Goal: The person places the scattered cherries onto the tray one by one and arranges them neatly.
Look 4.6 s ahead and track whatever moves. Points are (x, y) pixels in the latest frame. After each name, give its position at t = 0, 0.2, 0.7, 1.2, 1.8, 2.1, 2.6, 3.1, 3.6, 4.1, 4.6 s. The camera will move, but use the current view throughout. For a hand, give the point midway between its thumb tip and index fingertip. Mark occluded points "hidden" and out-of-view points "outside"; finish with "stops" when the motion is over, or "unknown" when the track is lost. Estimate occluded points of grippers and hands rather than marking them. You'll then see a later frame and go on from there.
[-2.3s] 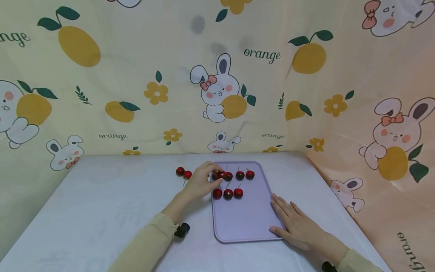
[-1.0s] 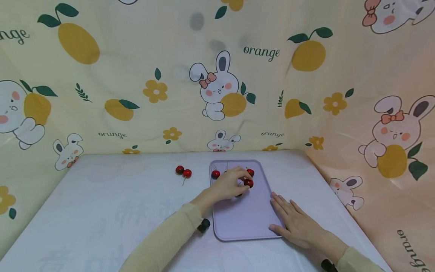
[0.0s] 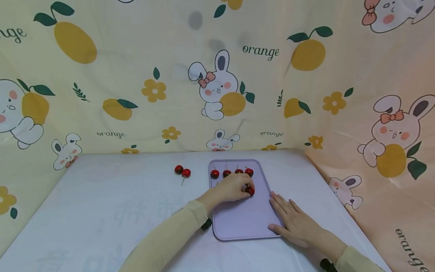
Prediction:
left hand: (256, 192) (255, 193) (256, 193) (253, 180) (224, 168) (206, 166) (186, 168) stops

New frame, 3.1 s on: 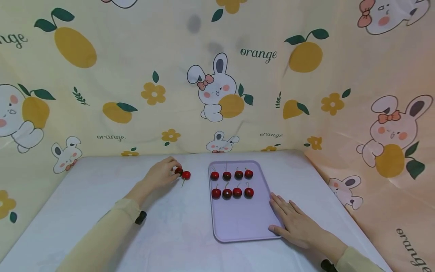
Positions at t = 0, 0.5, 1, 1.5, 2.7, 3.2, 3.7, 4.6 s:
red cherry: (179, 172) (179, 171) (177, 171) (177, 169) (199, 178) (214, 197) (218, 212) (219, 215)
left hand: (184, 172) (185, 173) (184, 173) (184, 172) (204, 179) (219, 198) (224, 213) (224, 217)

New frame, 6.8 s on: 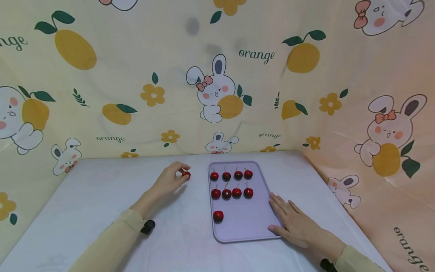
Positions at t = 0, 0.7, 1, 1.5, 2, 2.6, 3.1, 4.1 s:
red cherry: (186, 175) (186, 176) (186, 175) (186, 175) (186, 175) (189, 175) (195, 176) (211, 181)
left hand: (193, 173) (192, 173) (193, 174) (194, 175) (194, 176) (195, 177) (201, 177) (216, 182)

